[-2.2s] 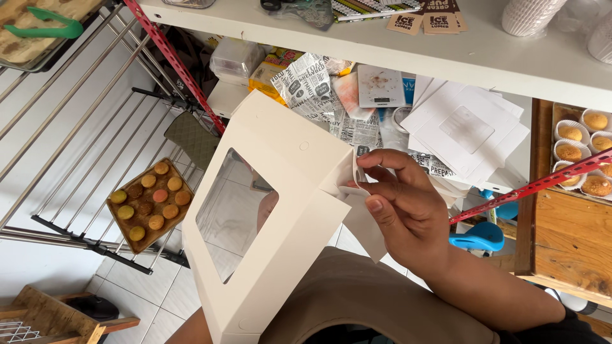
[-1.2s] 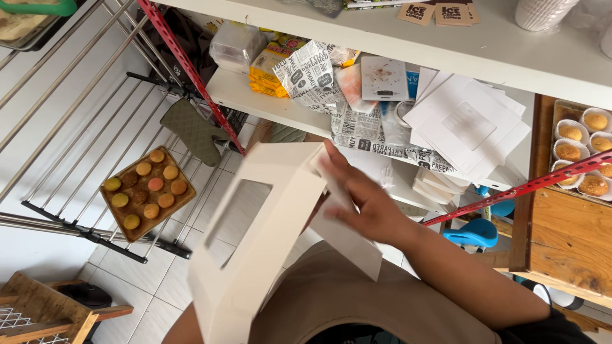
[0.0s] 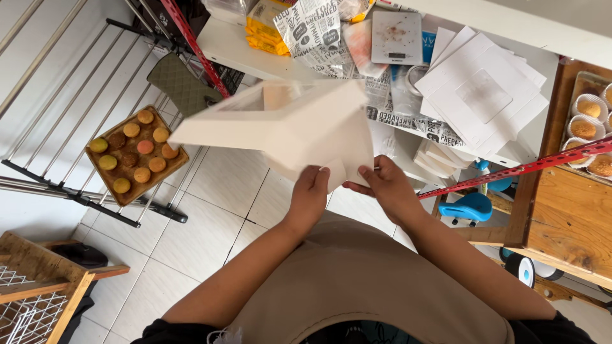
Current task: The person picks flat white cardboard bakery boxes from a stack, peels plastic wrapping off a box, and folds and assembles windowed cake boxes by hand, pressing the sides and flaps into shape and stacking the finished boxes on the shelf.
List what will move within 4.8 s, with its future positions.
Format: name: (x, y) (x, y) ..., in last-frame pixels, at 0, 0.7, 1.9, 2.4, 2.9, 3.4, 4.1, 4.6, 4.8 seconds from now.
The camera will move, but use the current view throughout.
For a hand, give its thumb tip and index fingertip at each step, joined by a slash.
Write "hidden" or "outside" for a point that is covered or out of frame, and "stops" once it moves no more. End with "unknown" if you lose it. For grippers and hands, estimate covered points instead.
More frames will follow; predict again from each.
white windowed cardboard cake box: (301, 129) (281, 170) (251, 195) (288, 118) (314, 127) (334, 150) (314, 157) (314, 153) (337, 124)
left hand: (326, 171)/(331, 176) (333, 178)/(343, 184) (336, 177)/(340, 166) (225, 162)/(233, 132) (304, 164)/(308, 156) (345, 165)/(348, 154) (349, 178)/(349, 164) (347, 178)/(351, 159) (331, 172)/(320, 145)
right hand: (362, 168)/(357, 166) (351, 171)/(349, 170) (340, 194)/(342, 175) (372, 174)/(390, 145) (350, 185)/(380, 156) (397, 150)/(391, 140) (379, 165)/(372, 155) (362, 172)/(367, 159) (418, 118)/(445, 96)

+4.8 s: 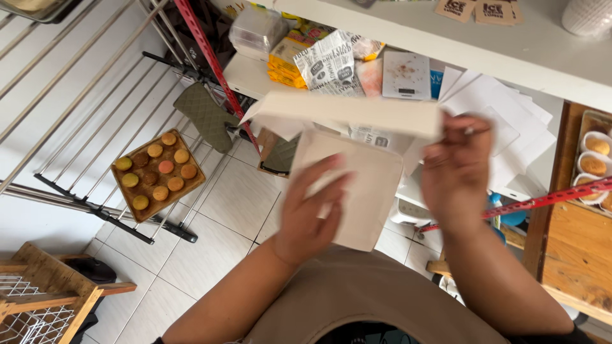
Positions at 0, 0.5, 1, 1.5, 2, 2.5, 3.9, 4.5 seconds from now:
white windowed cardboard cake box: (349, 153) (332, 169) (356, 168) (437, 179) (451, 190) (438, 182) (362, 192) (372, 232)
left hand: (342, 196)/(333, 171) (291, 149)/(286, 113) (337, 164)/(357, 138) (401, 172)/(401, 159) (410, 193)/(416, 176) (410, 196)/(422, 182) (312, 182)/(317, 173) (292, 241)/(305, 217)
right hand: (423, 149)/(448, 131) (433, 125)/(439, 119) (401, 150)/(395, 144) (416, 182)/(436, 169) (421, 199)/(435, 183) (435, 192)/(457, 170) (408, 198)/(400, 180) (400, 267)/(393, 243)

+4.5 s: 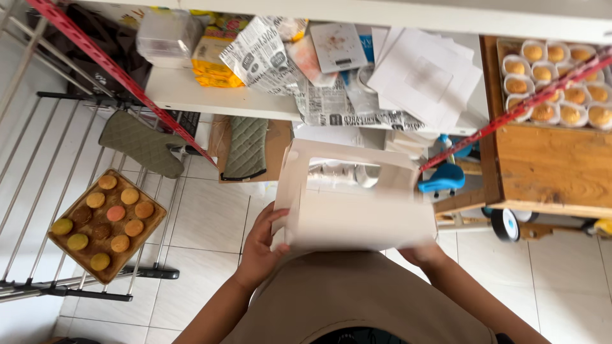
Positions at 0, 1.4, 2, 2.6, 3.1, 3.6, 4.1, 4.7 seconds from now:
white windowed cardboard cake box: (352, 201) (406, 151) (417, 127) (379, 123) (447, 102) (572, 206) (504, 152) (438, 93)
white windowed cardboard cake box: (426, 77) (426, 77) (426, 77) (426, 77) (426, 77) (437, 89) (408, 93) (347, 101)
left hand: (283, 236)/(287, 210) (368, 192)/(351, 149) (376, 171)/(362, 129) (337, 150)/(333, 111) (350, 104)/(346, 94) (385, 96)/(370, 68) (342, 104)/(345, 104) (286, 149)/(288, 132)
right hand: (385, 222)/(372, 204) (459, 158)/(450, 149) (454, 137)/(448, 144) (414, 165)/(410, 109) (461, 140)/(491, 112) (594, 233)/outside (534, 189)/(559, 156) (413, 101)/(416, 93)

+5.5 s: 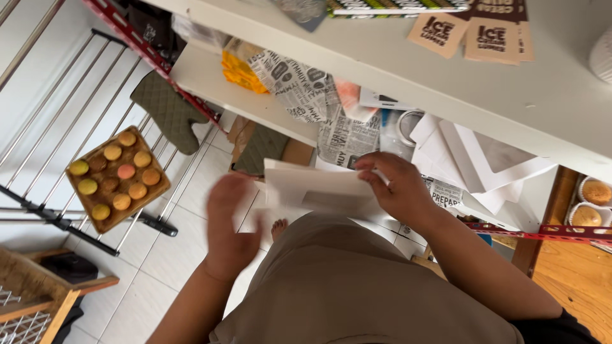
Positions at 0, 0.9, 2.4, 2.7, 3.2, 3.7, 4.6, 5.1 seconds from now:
white windowed cardboard cake box: (325, 191) (330, 218) (219, 168) (234, 182) (208, 185) (207, 198) (271, 210) (282, 146)
left hand: (255, 208)/(241, 182) (309, 244)/(311, 213) (77, 179)/(76, 153) (235, 231)/(189, 163) (140, 174)/(122, 170) (131, 164)/(113, 151) (290, 232)/(285, 187) (283, 203)/(265, 162)
right hand: (364, 176)/(361, 168) (369, 206)/(364, 188) (303, 152)/(299, 133) (313, 179)/(301, 163) (325, 179)/(312, 151) (339, 208)/(324, 198) (341, 196)/(335, 193) (359, 164)/(345, 156)

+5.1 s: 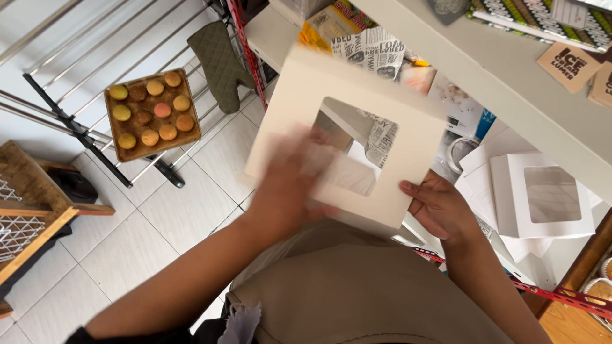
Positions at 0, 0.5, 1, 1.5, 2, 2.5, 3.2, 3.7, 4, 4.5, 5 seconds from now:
white windowed cardboard cake box: (346, 143) (355, 161) (360, 172) (367, 170) (372, 155) (387, 177) (404, 129) (398, 126) (393, 100) (284, 95) (319, 118)
left hand: (327, 199)/(327, 154) (312, 162)/(290, 131) (314, 167)/(334, 163) (313, 155)/(320, 133) (331, 135)/(340, 128) (354, 158)/(359, 146) (322, 191)/(273, 139) (321, 184)/(296, 123) (301, 185)/(297, 166) (283, 179)/(274, 157) (238, 166)/(230, 155)
right hand: (408, 185)/(394, 172) (392, 179)/(415, 152) (400, 186)/(402, 145) (397, 193)/(391, 180) (430, 176)/(467, 146) (440, 171)/(436, 149) (505, 148)/(491, 143) (491, 146)/(473, 137) (466, 130)/(459, 107) (356, 166)/(365, 139) (386, 141)/(380, 136)

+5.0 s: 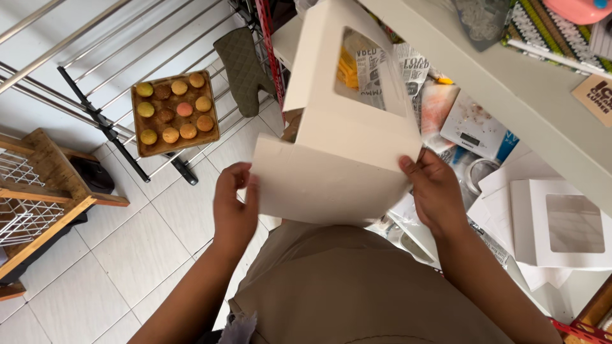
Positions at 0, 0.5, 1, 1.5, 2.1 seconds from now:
white windowed cardboard cake box: (339, 134) (305, 169) (342, 166) (366, 136) (329, 124)
left hand: (256, 176)/(249, 165) (268, 176)/(249, 158) (304, 190)/(308, 168) (319, 193)/(303, 157) (307, 197)/(317, 192)
right hand: (406, 161)/(400, 155) (361, 175)/(371, 154) (371, 180)/(378, 159) (405, 166)/(399, 152) (374, 177)/(393, 145)

